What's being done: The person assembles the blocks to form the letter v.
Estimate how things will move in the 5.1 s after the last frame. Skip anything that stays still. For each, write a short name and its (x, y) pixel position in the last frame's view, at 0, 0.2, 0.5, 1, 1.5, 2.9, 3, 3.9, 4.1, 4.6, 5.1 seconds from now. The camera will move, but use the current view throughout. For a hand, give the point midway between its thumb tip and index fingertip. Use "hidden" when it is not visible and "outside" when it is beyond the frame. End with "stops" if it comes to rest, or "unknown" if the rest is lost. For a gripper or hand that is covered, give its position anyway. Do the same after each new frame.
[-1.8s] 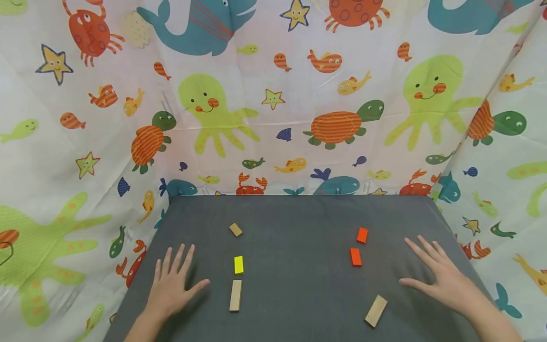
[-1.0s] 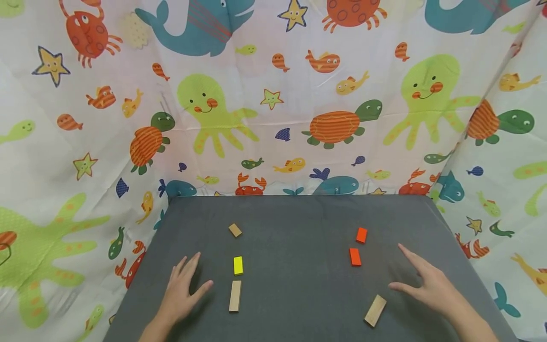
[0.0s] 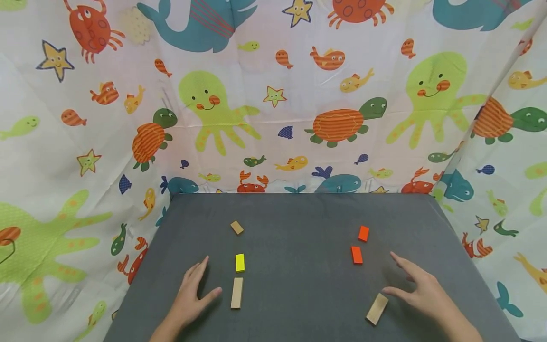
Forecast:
long plain wooden block: (237, 293) (237, 293) (237, 293) (237, 293) (237, 293) (235, 295) (236, 295) (244, 289) (246, 287) (250, 285) (254, 282)
long plain wooden block: (377, 309) (377, 309) (377, 309) (377, 309) (377, 309) (369, 298) (368, 297) (357, 286) (354, 284) (350, 283) (344, 281)
left hand: (218, 270) (221, 272) (226, 276) (235, 282) (240, 285) (243, 293) (243, 293) (250, 287) (252, 284) (256, 282) (260, 280)
right hand: (385, 270) (383, 271) (380, 273) (376, 281) (379, 298) (367, 299) (366, 299) (357, 284) (353, 282) (348, 280) (344, 279)

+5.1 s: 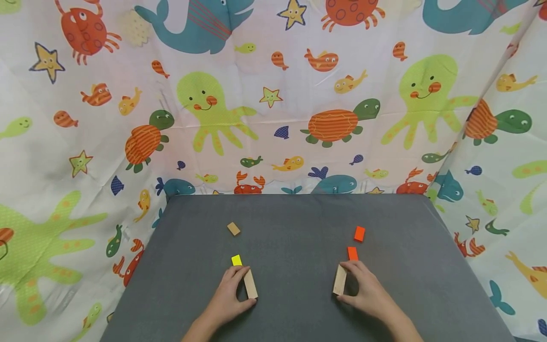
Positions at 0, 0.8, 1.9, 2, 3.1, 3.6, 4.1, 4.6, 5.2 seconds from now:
long plain wooden block: (250, 283) (256, 279) (264, 275) (265, 275) (272, 272) (276, 271) (280, 269) stops
long plain wooden block: (339, 280) (331, 276) (320, 272) (320, 272) (312, 268) (310, 267) (305, 266) (300, 267) (299, 268)
left hand: (256, 281) (262, 276) (269, 273) (270, 273) (278, 270) unknown
right hand: (340, 278) (332, 274) (321, 270) (320, 270) (312, 267) (310, 265) (306, 266) (301, 266) (300, 266)

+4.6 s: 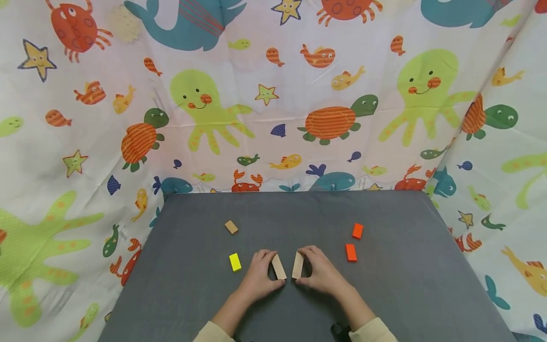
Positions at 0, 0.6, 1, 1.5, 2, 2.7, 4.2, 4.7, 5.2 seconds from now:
left hand: (283, 264) (284, 263) (285, 263) (286, 263) (285, 264) (284, 263) (298, 279) (300, 283) (299, 285)
right hand: (298, 264) (298, 264) (296, 265) (296, 265) (296, 264) (296, 264) (308, 252) (316, 250) (332, 246)

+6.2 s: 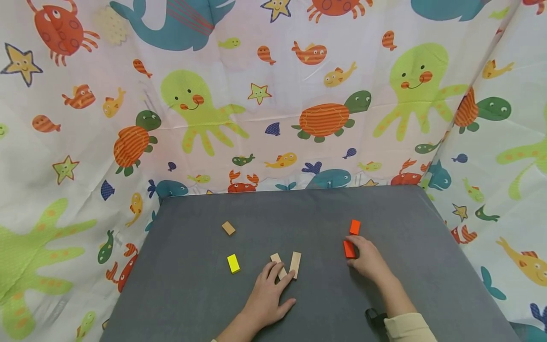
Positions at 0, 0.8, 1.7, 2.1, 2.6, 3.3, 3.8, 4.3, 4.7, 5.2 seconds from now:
small red block: (349, 249) (343, 248) (325, 249) (321, 248) (316, 247) (311, 247) (307, 246) (303, 244) stops
right hand: (348, 249) (343, 247) (326, 249) (321, 247) (316, 246) (311, 245) (307, 245) (304, 244) (300, 243) (300, 243)

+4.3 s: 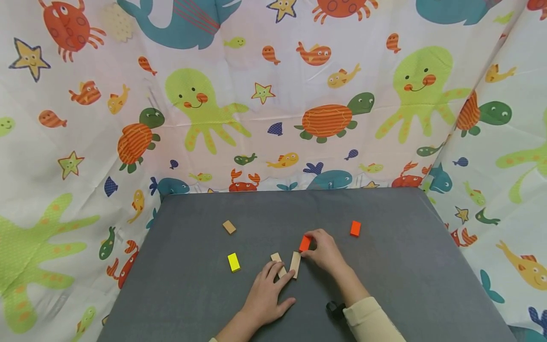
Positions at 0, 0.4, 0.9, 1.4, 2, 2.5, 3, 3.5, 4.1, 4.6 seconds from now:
right hand: (305, 244) (301, 243) (300, 243) (299, 244) (301, 241) (300, 241) (303, 236) (306, 231) (317, 227) (326, 227)

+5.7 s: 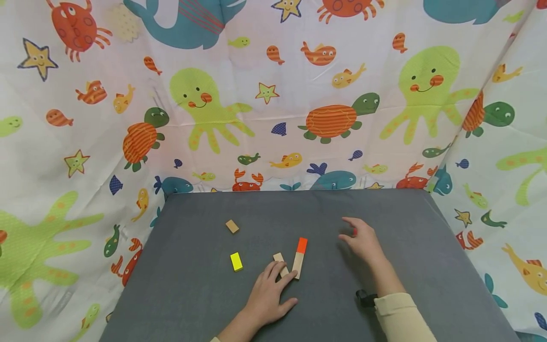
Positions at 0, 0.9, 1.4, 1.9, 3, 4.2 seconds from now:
small red block: (359, 229) (359, 229) (358, 229) (358, 229) (350, 228) (334, 226)
right hand: (342, 226) (353, 225) (356, 227) (357, 229) (350, 227) (333, 226)

